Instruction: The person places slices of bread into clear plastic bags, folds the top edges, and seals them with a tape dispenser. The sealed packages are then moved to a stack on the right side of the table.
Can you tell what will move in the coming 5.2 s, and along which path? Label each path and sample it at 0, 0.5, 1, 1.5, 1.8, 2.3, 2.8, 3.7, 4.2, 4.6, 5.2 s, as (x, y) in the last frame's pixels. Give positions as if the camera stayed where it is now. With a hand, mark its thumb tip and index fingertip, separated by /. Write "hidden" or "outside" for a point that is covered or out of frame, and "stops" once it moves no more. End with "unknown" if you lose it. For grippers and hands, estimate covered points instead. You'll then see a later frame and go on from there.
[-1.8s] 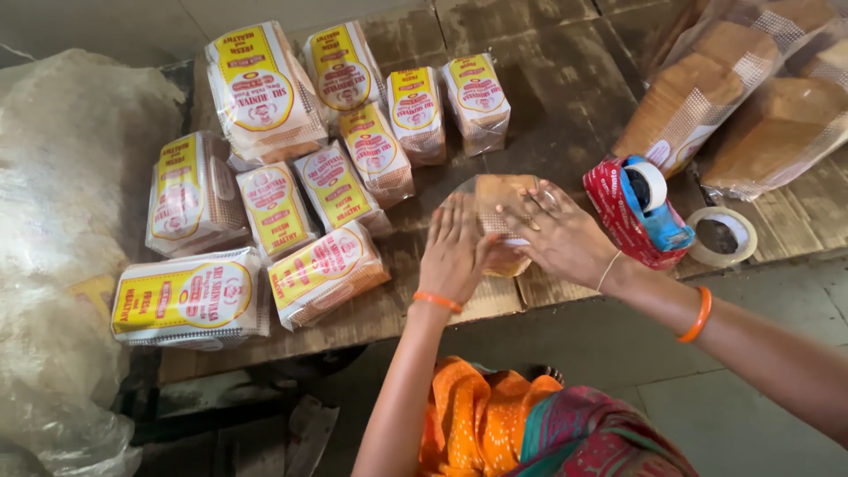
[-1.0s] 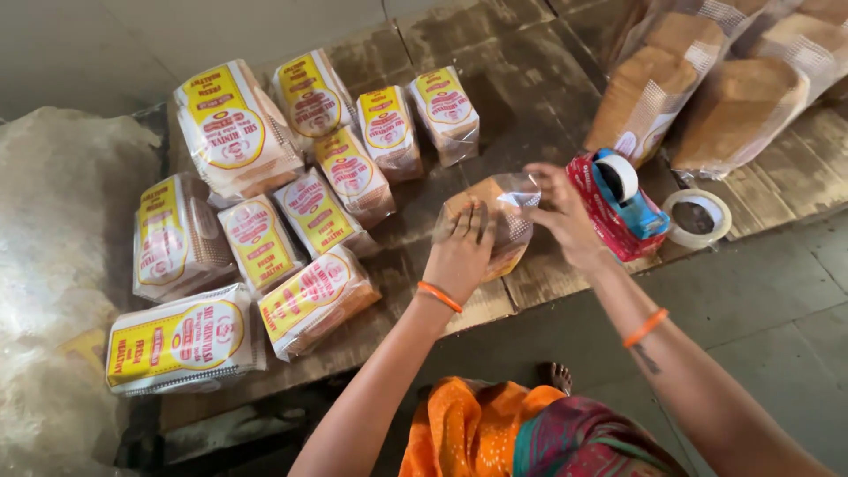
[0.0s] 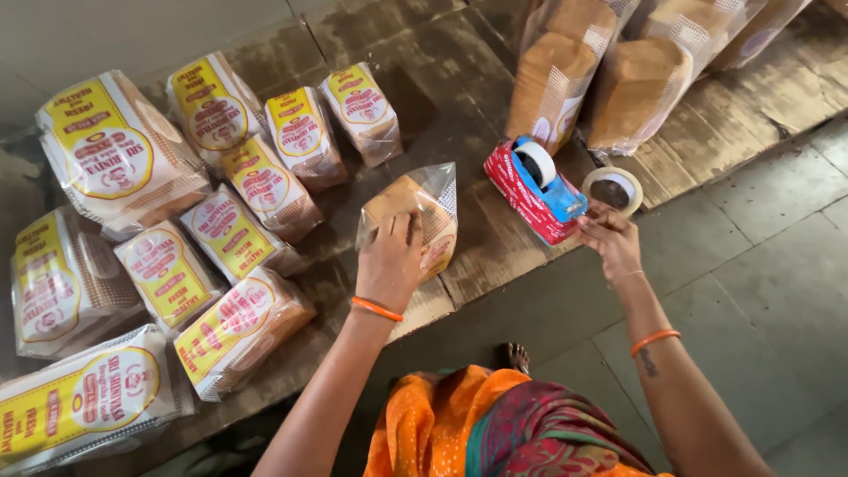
bread in a clear printed bag: (413, 220) (416, 231) (417, 236) (411, 243) (413, 243) (412, 242) (406, 243) (386, 252) (399, 242) (404, 238) (402, 244)
left hand: (420, 250)/(416, 217) (436, 253)/(417, 209) (401, 213)/(401, 196) (390, 209)/(378, 207) (382, 229)/(360, 191) (385, 209)/(365, 178) (441, 247)/(405, 213) (390, 215)/(371, 213) (394, 225)/(387, 204) (398, 234)/(390, 204) (400, 236)/(392, 204)
right hand: (584, 221)/(591, 225) (486, 241)/(475, 232) (433, 244)/(452, 204) (447, 261)/(464, 216) (436, 195)/(440, 166) (439, 167)/(436, 157) (420, 182)/(419, 178) (413, 284)/(394, 259) (570, 191)/(564, 197) (578, 198)/(577, 182) (528, 182)/(516, 162)

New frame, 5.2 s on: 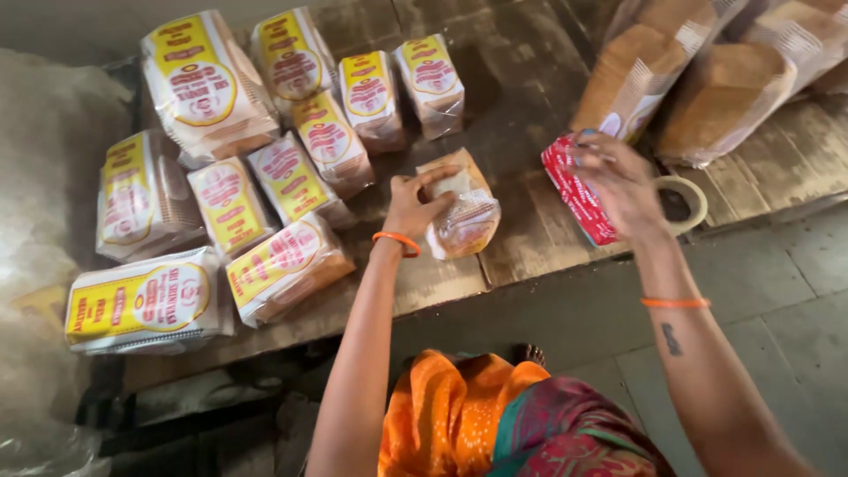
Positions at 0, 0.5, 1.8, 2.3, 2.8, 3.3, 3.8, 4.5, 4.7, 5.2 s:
bread in a clear printed bag: (458, 205) (452, 212) (463, 199) (470, 189) (463, 208) (348, 66) (353, 74) stops
bread in a clear printed bag: (629, 82) (629, 82) (629, 82) (629, 82) (629, 82) (629, 82) (639, 78) (657, 35) (608, 70) (499, 186)
left hand: (453, 202)/(451, 170) (451, 190)/(441, 184) (433, 188)/(428, 192) (445, 176)/(440, 186) (448, 214)/(419, 220) (384, 270)/(375, 267) (637, 105)/(627, 61) outside outside (478, 199)/(460, 167)
right hand: (595, 165)/(587, 144) (462, 175)/(455, 177) (454, 177)/(459, 140) (455, 167)/(463, 136) (487, 234)/(429, 172) (389, 64)/(389, 66) (626, 22)/outside outside outside (543, 125)/(539, 97)

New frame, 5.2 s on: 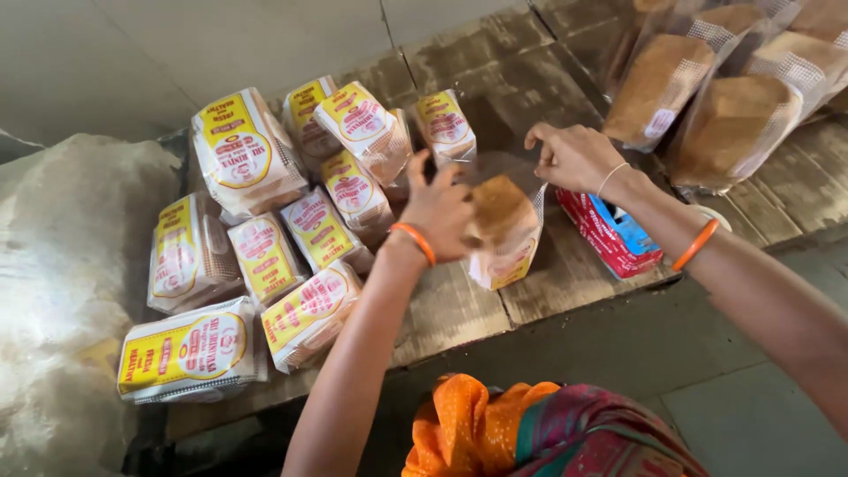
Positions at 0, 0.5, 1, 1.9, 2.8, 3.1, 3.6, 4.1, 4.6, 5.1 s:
bread in a clear printed bag: (504, 228) (500, 224) (501, 209) (489, 219) (502, 226) (496, 219) (500, 215) (494, 214) (500, 219) (502, 227)
left hand: (480, 245)/(461, 215) (484, 201)/(481, 197) (517, 243)/(509, 209) (505, 219)/(490, 190) (503, 208)/(494, 162) (490, 232)/(494, 202) (511, 235)/(500, 209) (502, 232)/(500, 221) (509, 231)/(502, 213) (509, 224)/(498, 198)
right hand: (540, 170)/(534, 144) (525, 265)/(518, 242) (540, 238)/(530, 195) (503, 194)/(492, 187) (521, 229)/(500, 217) (517, 219)/(520, 208) (556, 179)/(558, 171) (633, 223)/(636, 223) (657, 259)/(668, 266) (536, 225)/(526, 218)

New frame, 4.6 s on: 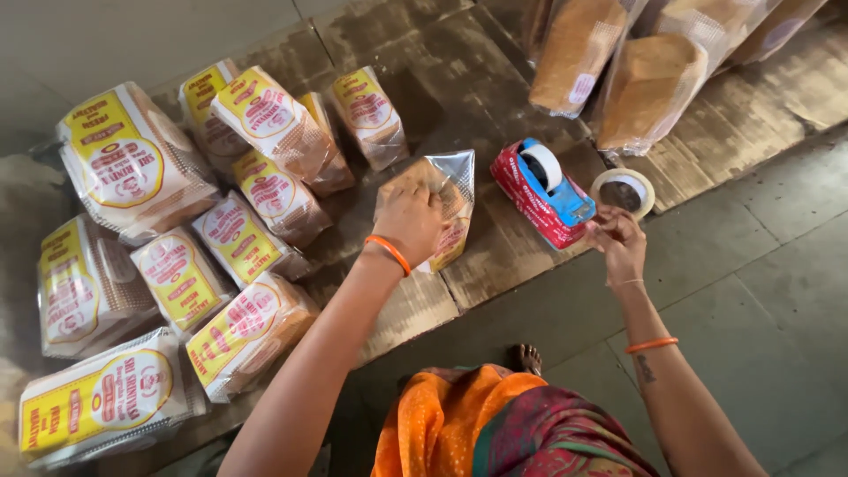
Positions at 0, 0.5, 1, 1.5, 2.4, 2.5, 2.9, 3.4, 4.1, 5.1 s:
bread in a clear printed bag: (431, 209) (431, 220) (426, 223) (428, 226) (426, 211) (417, 213) (430, 203) (430, 207) (432, 203) (442, 194)
left hand: (440, 223)/(430, 204) (436, 217)/(423, 191) (413, 194)/(406, 181) (412, 190)/(390, 196) (379, 181)/(353, 152) (364, 196)/(341, 172) (432, 215)/(391, 183) (390, 205)/(348, 167) (385, 169)/(367, 149) (466, 192)/(448, 171)
right hand: (589, 227)/(599, 233) (465, 215)/(454, 208) (436, 218)/(460, 196) (444, 240)/(464, 204) (446, 152)/(441, 132) (473, 126)/(474, 115) (447, 160)/(441, 145) (446, 150)/(442, 147) (451, 152)/(447, 149) (456, 149)/(451, 150)

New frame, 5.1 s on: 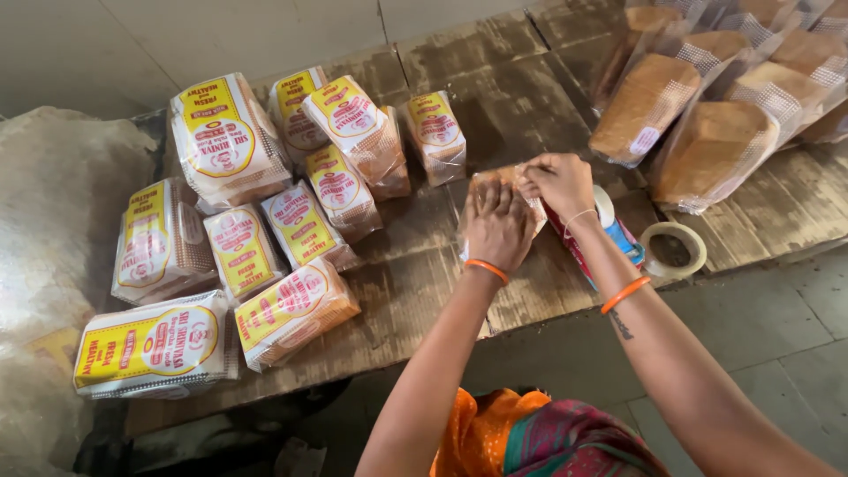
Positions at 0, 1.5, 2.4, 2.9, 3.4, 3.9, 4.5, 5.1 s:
left hand: (530, 211)/(516, 189) (489, 182)/(459, 172) (493, 193)/(493, 172) (498, 201)/(498, 175) (491, 203)/(493, 178) (463, 181)/(462, 188) (468, 200)/(468, 211) (462, 216)/(458, 216)
right hand: (527, 170)/(521, 170) (529, 174)/(530, 168) (621, 227)/(617, 233) (638, 261)/(646, 262) (530, 167)/(517, 156) (492, 174)/(480, 174) (483, 188)/(501, 154) (498, 166)/(503, 158)

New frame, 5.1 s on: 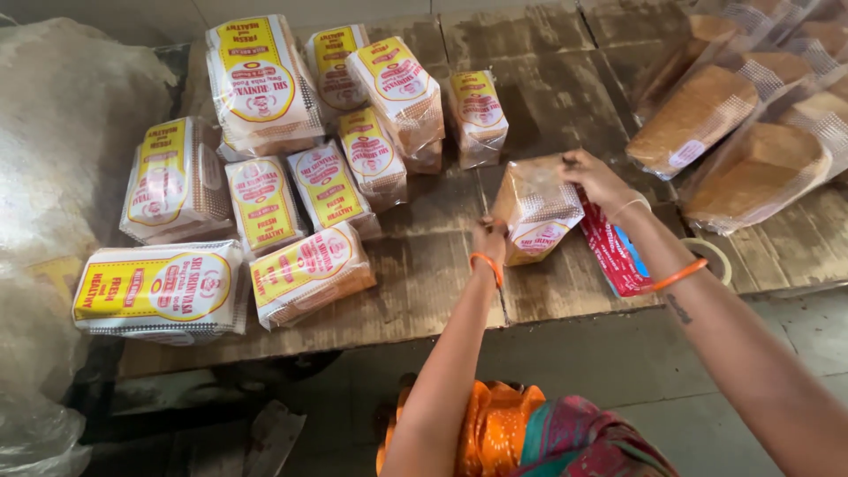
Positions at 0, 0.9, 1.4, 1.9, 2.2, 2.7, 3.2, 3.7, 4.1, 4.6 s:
bread in a clear printed bag: (537, 208) (540, 205) (465, 254) (430, 246) stops
bread in a clear printed bag: (755, 175) (755, 175) (755, 175) (755, 175) (761, 178) (655, 212) (586, 239) (572, 234) (568, 215) (572, 212)
blue and red tape dispenser: (617, 245) (617, 245) (663, 238) (633, 241) (671, 252) (702, 224) (740, 229) stops
left hand: (500, 214)/(493, 213) (522, 245)/(501, 218) (490, 232)/(461, 193) outside outside outside (621, 224)/(628, 222) (620, 226)/(618, 218) (663, 230)/(671, 186) (644, 234)/(632, 203)
right hand: (557, 170)/(559, 162) (590, 178)/(577, 180) (673, 277)/(718, 252) (673, 270)/(713, 253) (723, 281)/(761, 253) (716, 249)/(766, 230) (759, 203)/(711, 194) (733, 198)/(730, 188) (666, 262)/(670, 213) (623, 161)/(608, 118)

